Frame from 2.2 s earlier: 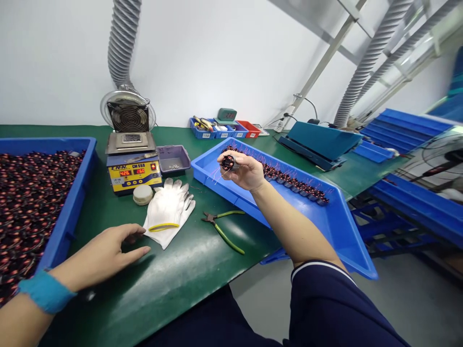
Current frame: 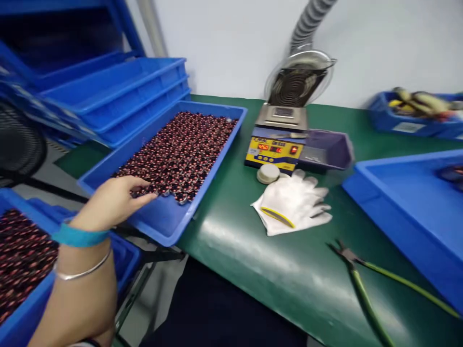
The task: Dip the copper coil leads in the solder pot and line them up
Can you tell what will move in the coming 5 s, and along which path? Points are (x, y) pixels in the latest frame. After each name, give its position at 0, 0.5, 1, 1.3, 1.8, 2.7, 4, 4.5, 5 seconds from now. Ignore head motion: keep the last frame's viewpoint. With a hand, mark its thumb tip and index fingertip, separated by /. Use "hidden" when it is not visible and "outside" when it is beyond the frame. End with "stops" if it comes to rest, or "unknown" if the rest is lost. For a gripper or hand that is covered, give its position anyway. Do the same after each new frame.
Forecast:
copper wire coil: (182, 198) (179, 197) (261, 201) (280, 207) (267, 210) (267, 208) (302, 133) (293, 83) (283, 93)
left hand: (161, 194)/(155, 186) (178, 202)/(178, 199) (268, 206)/(249, 196) (290, 191)/(275, 189) (255, 147)/(246, 166) (268, 183)/(254, 195) (265, 200)/(257, 198) (252, 224)/(251, 210) (251, 226)/(249, 211)

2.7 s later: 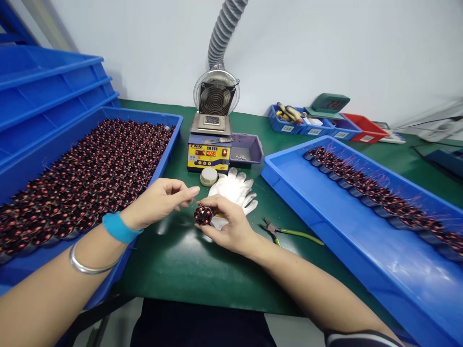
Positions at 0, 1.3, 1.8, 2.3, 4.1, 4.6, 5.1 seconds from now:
copper wire coil: (203, 215) (221, 140) (213, 97) (208, 105) (434, 200) hidden hidden
left hand: (201, 191)/(193, 203) (204, 206)/(199, 205) (199, 231)/(198, 216) (199, 234)/(197, 217) unknown
right hand: (199, 223)/(198, 207) (212, 142)/(218, 139) (211, 89)/(217, 94) (206, 98)/(213, 100) (400, 191)/(417, 189) unknown

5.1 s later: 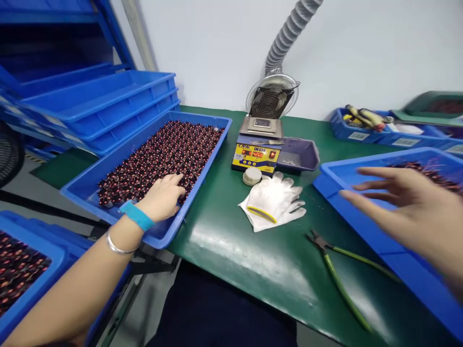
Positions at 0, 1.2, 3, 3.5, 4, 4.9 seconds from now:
copper wire coil: (179, 197) (245, 195) hidden hidden (274, 98) outside
left hand: (175, 203)/(182, 197) (252, 183)/(244, 189) (245, 218)/(245, 208) stops

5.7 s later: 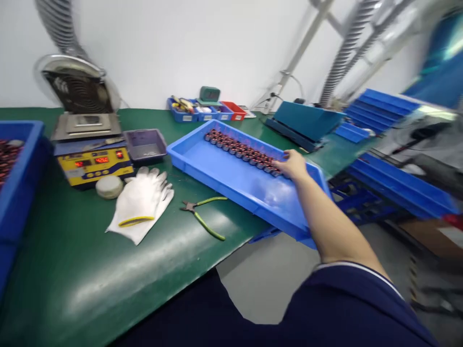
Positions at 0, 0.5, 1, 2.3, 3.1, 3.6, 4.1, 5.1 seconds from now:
copper wire coil: hidden outside outside (81, 209) (84, 202) (83, 136) (83, 101) hidden
right hand: (274, 164)/(284, 152) (105, 268)/(76, 259) (69, 300)/(49, 286) (73, 229)/(80, 200) (76, 220)/(81, 191) unknown

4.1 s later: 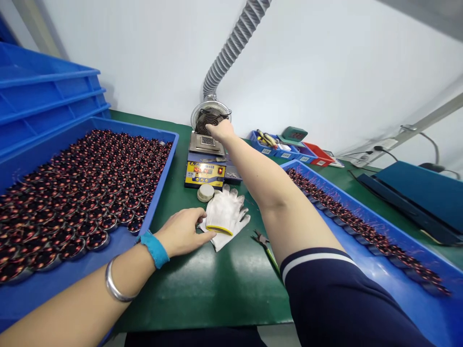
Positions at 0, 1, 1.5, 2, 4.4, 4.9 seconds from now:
copper wire coil: (211, 128) hidden hidden (222, 124) hidden hidden

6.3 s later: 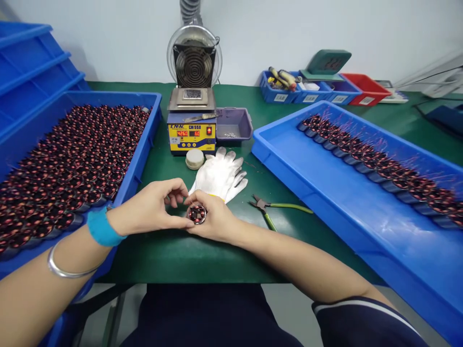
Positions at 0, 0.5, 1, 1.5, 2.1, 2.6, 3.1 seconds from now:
copper wire coil: (197, 213) (195, 219) (196, 222) (199, 218) (215, 125) (197, 63) (196, 75)
left hand: (193, 221)/(187, 200) (195, 211)/(180, 209) (170, 163)/(164, 182) (145, 174)/(116, 198) (189, 209)/(187, 203) (185, 221)/(186, 209) (185, 223)/(187, 210)
right hand: (183, 225)/(186, 206) (176, 239)/(186, 218) (177, 246)/(181, 223) (180, 240)/(181, 217) (195, 132)/(211, 117) (187, 62)/(196, 60) (189, 75)/(198, 66)

